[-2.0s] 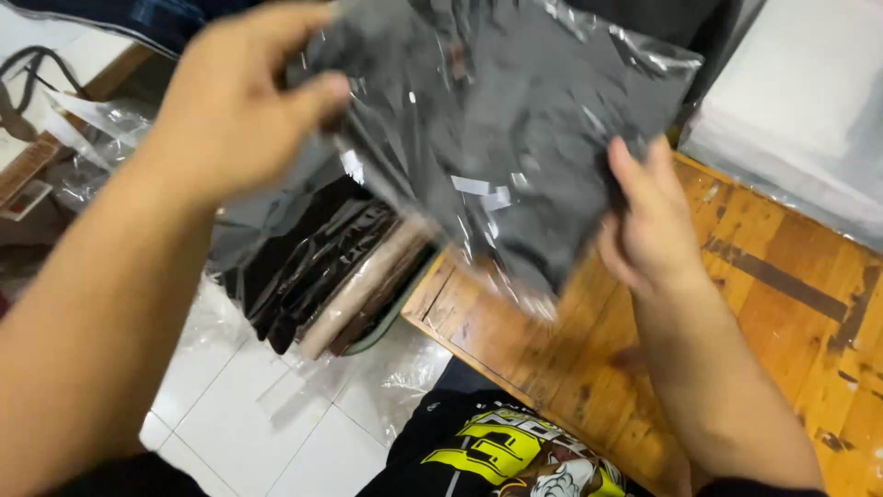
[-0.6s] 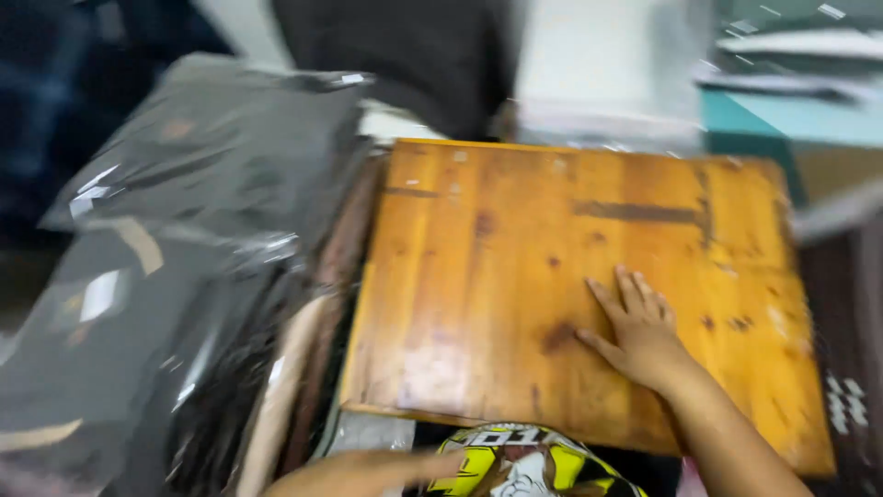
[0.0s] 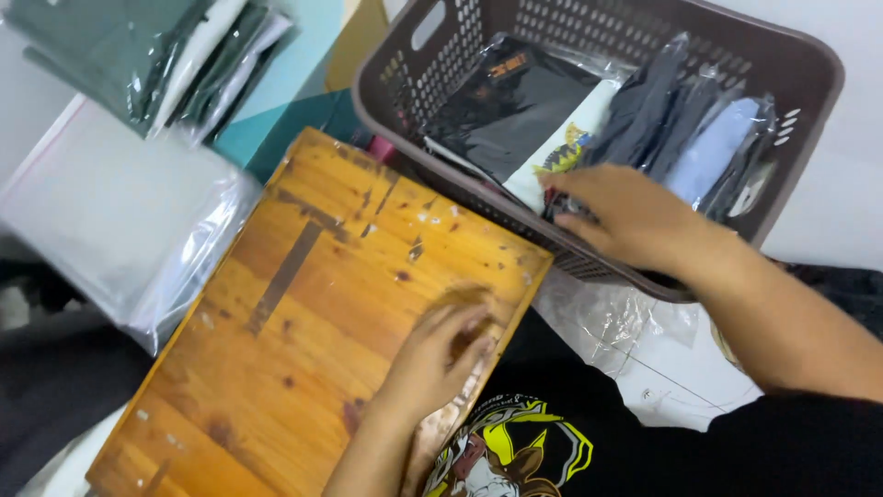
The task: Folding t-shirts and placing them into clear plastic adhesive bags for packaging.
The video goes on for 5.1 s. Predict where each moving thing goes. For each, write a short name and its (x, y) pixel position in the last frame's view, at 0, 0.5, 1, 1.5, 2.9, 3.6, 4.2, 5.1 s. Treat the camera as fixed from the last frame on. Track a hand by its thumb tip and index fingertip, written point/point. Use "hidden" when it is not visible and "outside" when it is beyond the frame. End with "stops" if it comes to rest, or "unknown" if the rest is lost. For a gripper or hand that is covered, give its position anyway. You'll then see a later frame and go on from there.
bagged black t-shirt with colorful graphic on a pale panel: (531, 121) (577, 104) (582, 100) (585, 75) (329, 237) (305, 241) (286, 243) (345, 316)
left hand: (490, 342)/(495, 309) (560, 275)/(570, 260) (561, 272)/(573, 257) (554, 278)/(568, 258) (284, 251)/(334, 196) (205, 311)/(221, 271) (197, 301)/(196, 275) (262, 318)/(216, 313)
right hand: (559, 223)/(547, 183) (578, 181)/(547, 156) (570, 166)/(558, 145) (600, 108)/(603, 121) (381, 358)/(353, 328) (418, 220)/(422, 216) (410, 218)/(419, 216) (380, 259)/(380, 232)

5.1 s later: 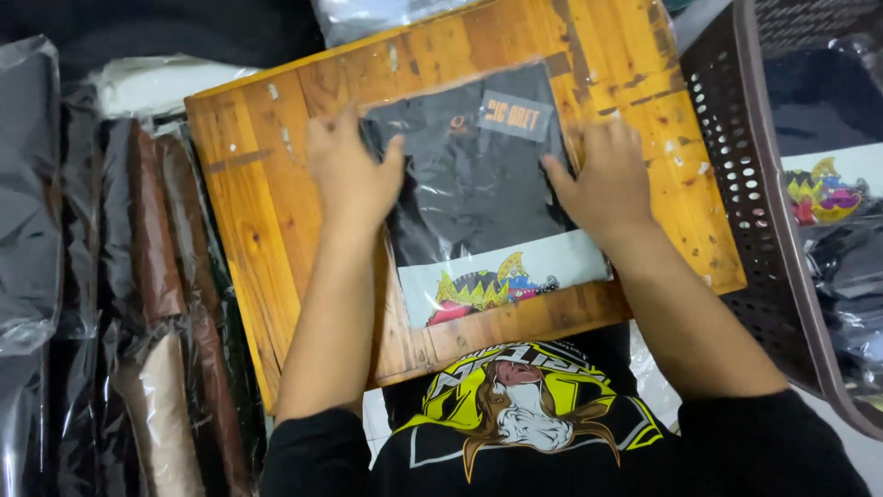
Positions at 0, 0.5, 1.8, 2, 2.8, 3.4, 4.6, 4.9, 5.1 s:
left hand: (395, 143)/(355, 106) (465, 129)/(465, 118) (484, 148)/(485, 119) (484, 143)/(485, 120) (482, 144)/(483, 149) (479, 157)/(475, 142) (469, 147)/(477, 134) (472, 141)/(464, 134) (471, 148)/(469, 149)
right hand: (549, 163)/(575, 135) (513, 144)/(534, 103) (517, 148)/(534, 134) (515, 146)/(531, 136) (505, 155)/(519, 153) (518, 162)/(532, 150) (513, 136)/(521, 132) (523, 119)/(527, 126) (519, 123)/(525, 124)

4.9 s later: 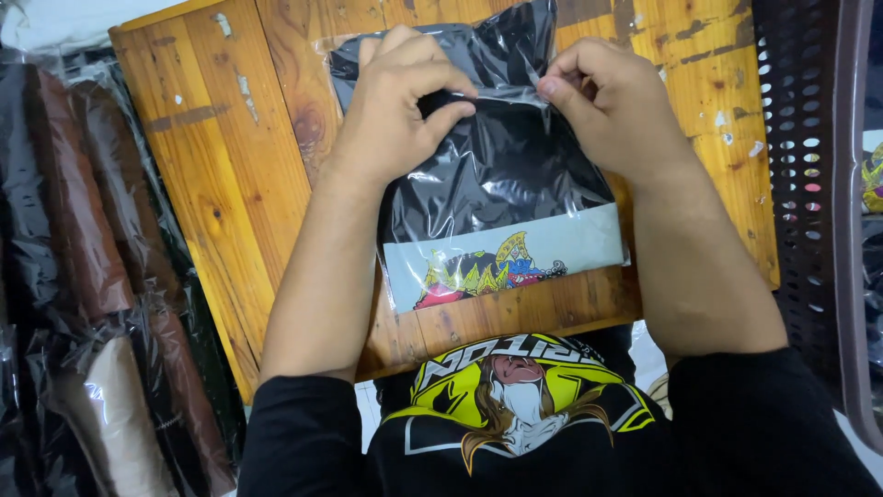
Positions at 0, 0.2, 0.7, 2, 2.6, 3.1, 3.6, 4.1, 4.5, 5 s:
bagged black t-shirt with colorful graphic on a pale panel: (483, 163) (484, 159) (487, 161) (483, 159) (487, 159) (485, 157) (490, 158) (486, 150) (505, 122) (486, 105)
left hand: (481, 109)/(471, 100) (479, 117)/(476, 118) (490, 115)/(481, 66) (479, 138)/(487, 74) (471, 143)/(476, 83) (483, 151)/(485, 92) (389, 41)/(354, 1) (386, 30)/(361, 16) (506, 137)/(502, 57) (464, 86)/(414, 21)
right hand: (548, 80)/(552, 89) (542, 85)/(550, 86) (539, 89)/(574, 54) (552, 98)/(567, 56) (556, 95)/(561, 52) (554, 77)/(574, 35) (582, 52)/(587, 18) (564, 56)/(588, 52) (612, 14)/(642, 21) (552, 71)/outside

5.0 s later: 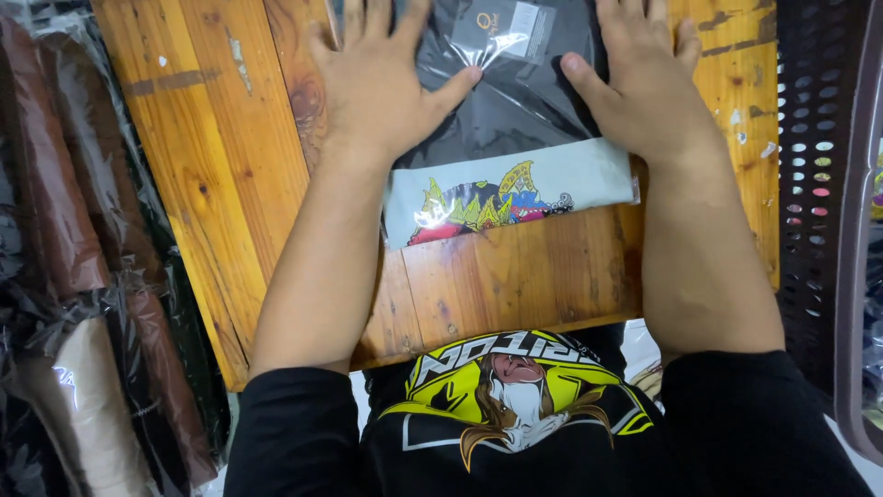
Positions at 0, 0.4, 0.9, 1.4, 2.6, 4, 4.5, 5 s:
bagged black t-shirt with colorful graphic on a pale panel: (499, 90) (498, 86) (497, 87) (497, 84) (496, 80) (490, 48) (488, 15) (488, 52)
left hand: (478, 69)/outside (476, 66)/outside (475, 67)/outside (477, 68)/outside (473, 59)/outside (426, 183)/(461, 75) (417, 56)/(427, 24) (401, 69)/(422, 48)
right hand: (572, 57)/outside (568, 52)/outside (557, 59)/outside (555, 60)/outside (561, 55)/outside (563, 102)/(579, 52) (607, 37)/outside outside/(619, 21)

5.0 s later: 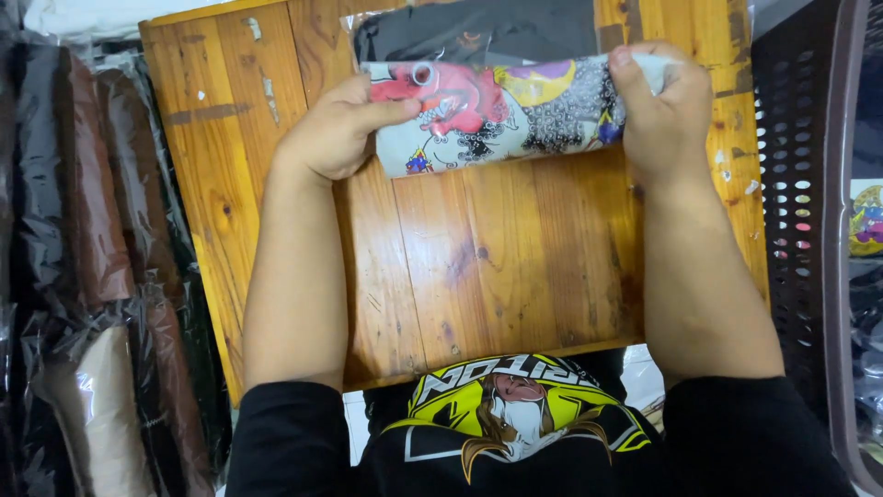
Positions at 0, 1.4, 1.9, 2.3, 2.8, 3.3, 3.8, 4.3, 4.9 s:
bagged black t-shirt with colorful graphic on a pale panel: (497, 97) (487, 89) (487, 89) (495, 104) (495, 142) (488, 129) (479, 92) (464, 114) (467, 113)
left hand: (420, 109)/(438, 91) (399, 87)/(415, 83) (401, 84)/(402, 80) (417, 96)/(407, 102) (409, 153)/(411, 140) (409, 178)/(339, 71) (375, 172)/(334, 124) (373, 149)/(353, 83) (376, 143)/(378, 106)
right hand: (618, 54)/(613, 73) (608, 56)/(587, 52) (608, 57)/(604, 77) (610, 82)/(600, 76) (584, 114)/(581, 89) (597, 95)/(593, 42) (618, 148)/outside (581, 103)/(578, 44) (576, 94)/(566, 60)

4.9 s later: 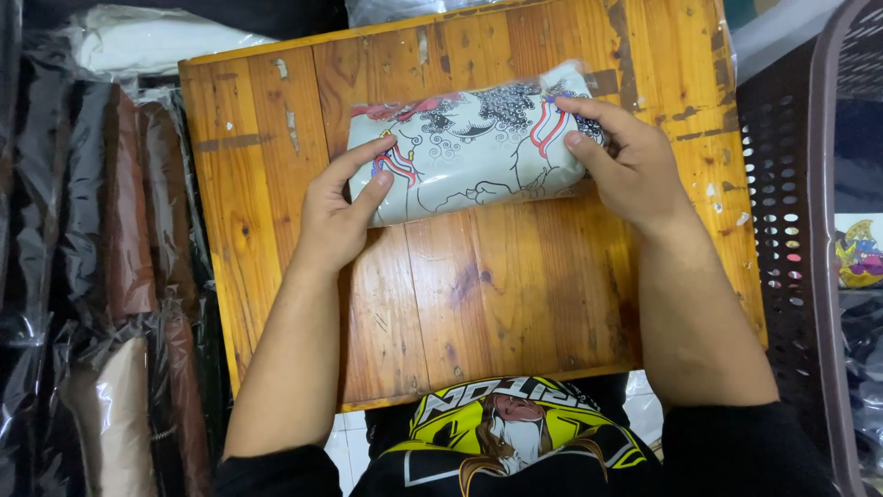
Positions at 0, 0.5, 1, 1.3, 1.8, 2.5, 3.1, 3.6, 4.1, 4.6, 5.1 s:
bagged black t-shirt with colorful graphic on a pale panel: (472, 149) (472, 149) (472, 147) (472, 148) (468, 148) (466, 149) (463, 133) (470, 130) stops
left hand: (388, 174)/(391, 142) (388, 179)/(387, 143) (390, 175)/(390, 144) (389, 176)/(389, 145) (396, 194)/(367, 137) (376, 175)/(365, 135) (378, 171)/(369, 133) (384, 171)/(364, 117) (390, 171)/(379, 129) (386, 175)/(378, 138) (390, 183)/(383, 141)
right hand: (571, 134)/(562, 104) (570, 136)/(560, 105) (569, 132)/(559, 104) (569, 133)/(558, 105) (571, 135)/(558, 102) (552, 174)/(576, 72) (551, 155)/(561, 88) (557, 219)/(555, 100) (555, 209)/(560, 105) stops

